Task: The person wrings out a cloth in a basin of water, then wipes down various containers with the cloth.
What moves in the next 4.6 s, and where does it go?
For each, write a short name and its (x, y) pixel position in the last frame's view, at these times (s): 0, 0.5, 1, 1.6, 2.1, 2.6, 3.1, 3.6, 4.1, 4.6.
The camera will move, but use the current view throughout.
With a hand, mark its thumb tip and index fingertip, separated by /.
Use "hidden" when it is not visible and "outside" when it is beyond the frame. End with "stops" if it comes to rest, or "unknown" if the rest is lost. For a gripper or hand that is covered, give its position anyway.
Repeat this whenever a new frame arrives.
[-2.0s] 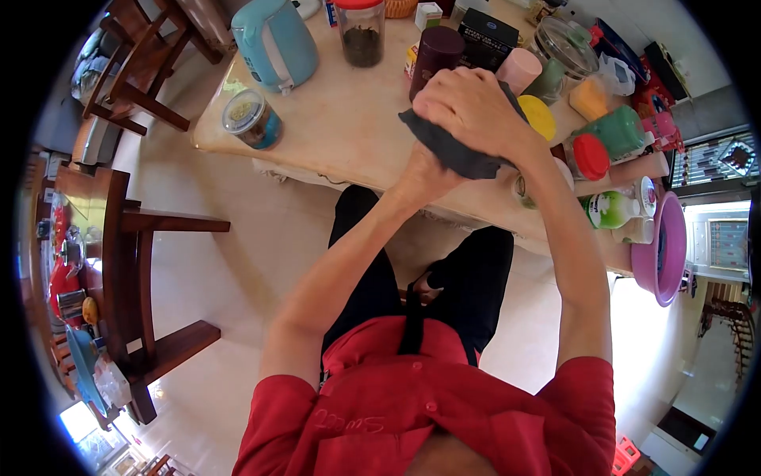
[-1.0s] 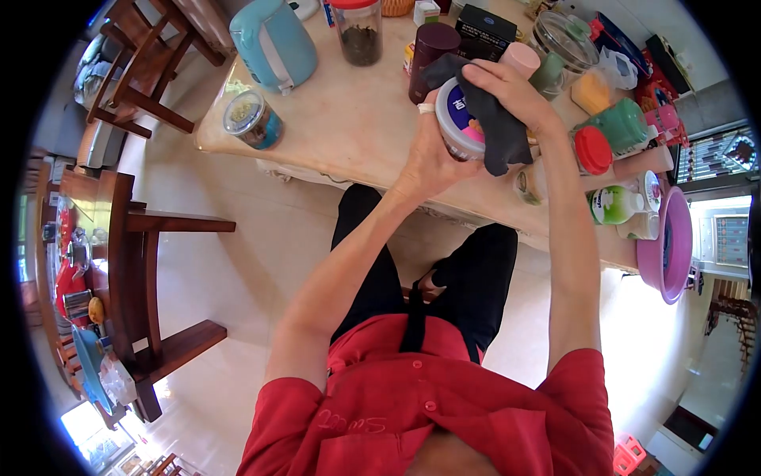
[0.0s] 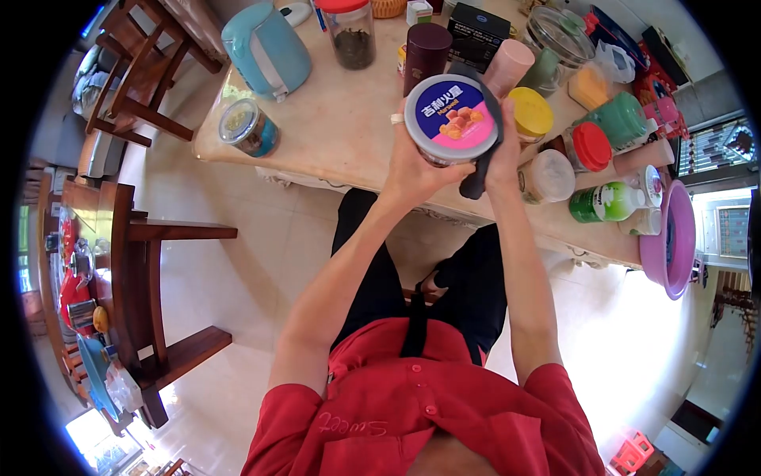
clear plastic snack jar with blue and pink label: (452, 121) (460, 125) (468, 107) (487, 103) (449, 129) (432, 129) (362, 166) (366, 167) (394, 186) (385, 198)
dark grey cloth: (482, 167) (461, 193) (451, 138) (441, 130) (481, 128) (458, 187) (406, 169) (400, 167) (441, 181) (424, 192)
left hand: (474, 172)/(428, 99) (475, 174)/(437, 104) (472, 155)/(451, 103) (469, 154)/(449, 107) (483, 164)/(441, 90) (447, 170)/(412, 112) (363, 218)/(353, 161) (384, 176)/(333, 134) (397, 221)/(341, 143) (392, 245)/(354, 145)
right hand: (507, 100)/(473, 94) (514, 148)/(494, 123) (453, 177)/(452, 132) (449, 155)/(438, 120) (460, 76)/(454, 70) (493, 118)/(458, 111) (415, 157)/(418, 132) (402, 172)/(411, 141) (451, 155)/(441, 142) (418, 170)/(408, 151)

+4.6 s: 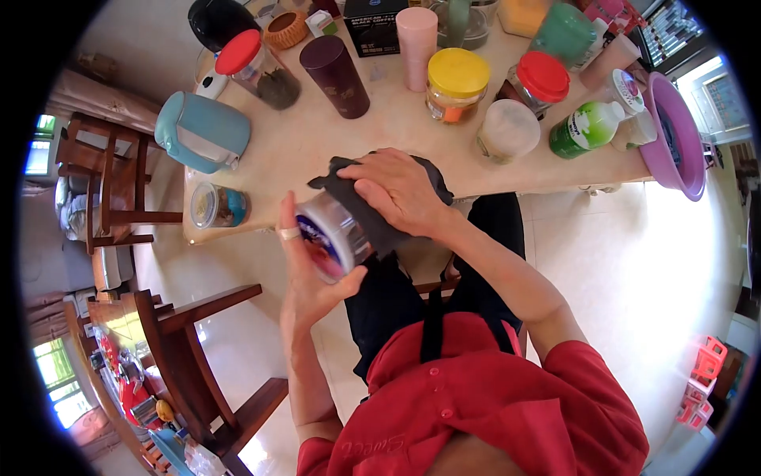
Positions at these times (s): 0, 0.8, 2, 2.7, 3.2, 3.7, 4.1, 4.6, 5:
clear plastic snack jar with blue and pink label: (339, 231) (339, 223) (336, 226) (347, 229) (351, 217) (336, 220) (332, 235) (333, 227) (359, 232)
dark grey cloth: (375, 208) (380, 199) (371, 178) (416, 188) (374, 205) (390, 166) (397, 176) (388, 169) (417, 168)
left hand: (363, 271)/(292, 195) (369, 248)/(286, 189) (332, 244)/(273, 219) (359, 263)/(289, 216) (362, 250)/(295, 204) (346, 242)/(280, 215) (334, 246)/(285, 231) (344, 246)/(284, 226) (378, 269)/(298, 225)
right hand: (358, 191)/(344, 176) (329, 195)/(315, 191) (366, 183)/(356, 173) (370, 178)/(364, 174) (328, 232)/(307, 211) (376, 186)/(370, 166) (343, 196)/(331, 181) (370, 201)/(367, 176) (367, 183)/(372, 182)

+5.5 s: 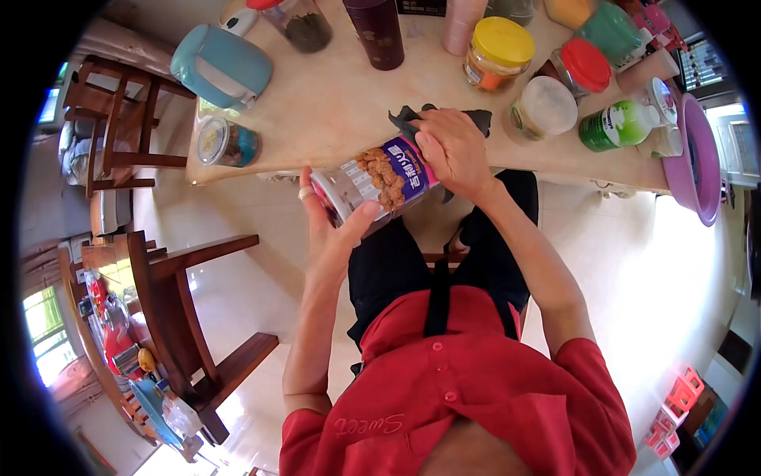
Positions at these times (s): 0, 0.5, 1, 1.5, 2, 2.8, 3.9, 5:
clear plastic snack jar with blue and pink label: (375, 180) (370, 154) (356, 176) (359, 173) (359, 181) (354, 179) (353, 167) (364, 164)
dark grey cloth: (440, 131) (383, 146) (395, 131) (410, 127) (410, 150) (395, 135) (420, 118) (429, 124)
left hand: (373, 205)/(314, 169) (380, 200)/(308, 142) (381, 212)/(307, 159) (368, 214)/(299, 157) (378, 204)/(314, 152) (379, 205)/(310, 145) (371, 214)/(291, 146) (359, 189)/(300, 153)
right hand: (421, 134)/(417, 129) (349, 171)/(325, 151) (386, 132)/(381, 117) (399, 122)/(391, 111) (348, 180)/(332, 157) (345, 173)/(325, 151) (378, 110)/(370, 110) (400, 118)/(394, 111)

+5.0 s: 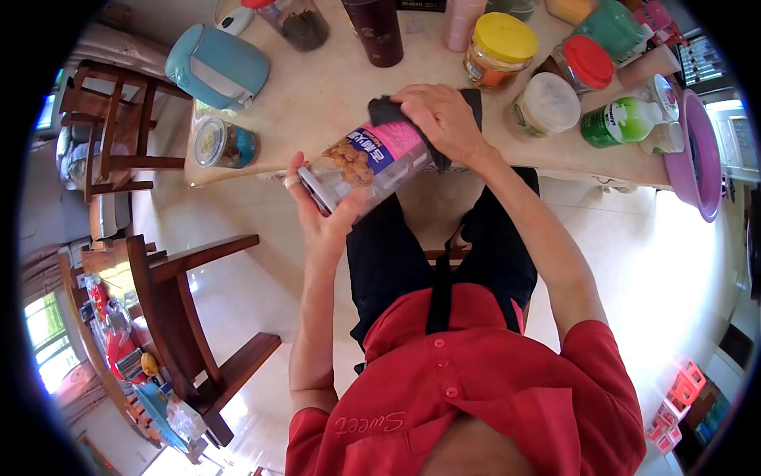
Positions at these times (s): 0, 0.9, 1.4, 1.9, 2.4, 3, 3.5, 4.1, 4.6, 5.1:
clear plastic snack jar with blue and pink label: (365, 164) (377, 165) (364, 154) (341, 192) (364, 182) (363, 165) (343, 165) (370, 142) (369, 151) (355, 148)
dark grey cloth: (430, 121) (443, 125) (450, 126) (399, 129) (415, 139) (431, 137) (399, 124) (433, 125) (414, 123) (425, 118)
left hand: (361, 189)/(299, 154) (379, 198)/(312, 159) (348, 161)/(304, 153) (322, 169)/(297, 156) (378, 209)/(301, 157) (399, 191)/(322, 124) (374, 187)/(303, 132) (386, 172)/(316, 104) (380, 179)/(321, 109) (353, 173)/(283, 147)
right hand: (401, 116)/(395, 109) (387, 114)/(390, 113) (423, 116)/(418, 91) (357, 183)/(334, 158) (394, 132)/(388, 119) (385, 137)/(370, 118) (358, 118)/(346, 110) (426, 104)/(411, 88) (383, 106)/(366, 97) (433, 86)/(416, 97)

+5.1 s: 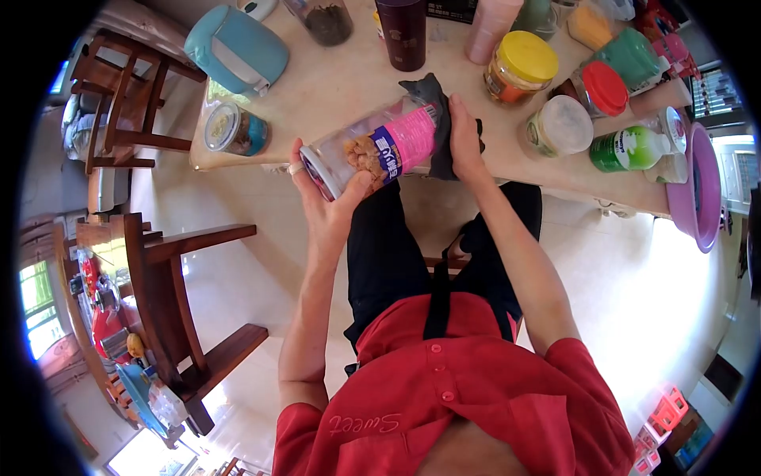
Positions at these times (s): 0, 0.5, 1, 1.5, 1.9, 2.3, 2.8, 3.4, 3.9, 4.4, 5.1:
clear plastic snack jar with blue and pink label: (372, 149) (401, 134) (414, 104) (449, 51) (461, 65) (473, 82) (443, 101) (440, 93) (426, 102) (396, 101) (400, 116)
dark grey cloth: (441, 126) (445, 170) (487, 144) (402, 93) (380, 88) (463, 56) (449, 64) (463, 163) (453, 170) (433, 132) (455, 113)
left hand: (369, 174)/(299, 139) (409, 165)/(327, 99) (427, 144)/(408, 55) (463, 130)/(438, 62) (458, 124)/(427, 68) (485, 117)/(421, 37) (464, 138)/(393, 61) (468, 145)/(392, 66) (474, 101)/(404, 37) (439, 126)/(376, 42) (388, 156)/(332, 66)
right hand: (453, 96)/(435, 104) (468, 127)/(466, 117) (515, 134)/(494, 113) (436, 119)/(410, 87) (378, 103)/(362, 62) (409, 20)/(435, 41) (414, 35)/(418, 64) (469, 96)/(447, 92) (469, 86)/(440, 85) (452, 88)/(423, 85) (454, 89)/(439, 79)

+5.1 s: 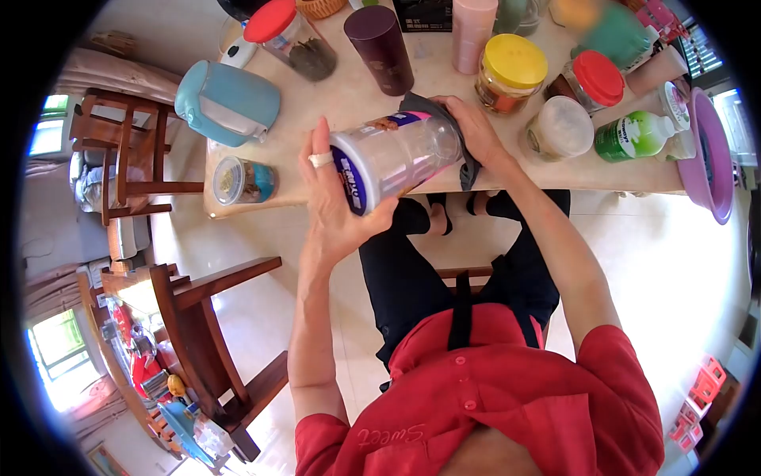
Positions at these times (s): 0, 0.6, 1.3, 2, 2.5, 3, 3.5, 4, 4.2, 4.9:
clear plastic snack jar with blue and pink label: (395, 157) (392, 216) (398, 185) (406, 203) (381, 186) (393, 207) (399, 199) (398, 228) (383, 206) (381, 212)
dark grey cloth: (452, 133) (434, 144) (435, 132) (421, 155) (436, 145) (414, 164) (448, 163) (433, 181) (434, 167) (446, 176)
left hand: (390, 197)/(318, 119) (401, 231)/(357, 153) (413, 220)/(326, 159) (412, 232)/(349, 168) (400, 214)/(316, 171) (412, 234)/(340, 165) (423, 230)/(334, 172) (437, 235)/(349, 171) (421, 229)/(328, 174) (430, 231)/(338, 177)
right hand: (446, 110)/(431, 100) (386, 168)/(372, 154) (445, 127)/(432, 116) (417, 142)/(404, 144) (437, 138)/(425, 121) (411, 156)/(397, 142) (448, 158)/(437, 132) (405, 208)/(389, 168) (411, 177)/(399, 149) (437, 202)/(416, 171)

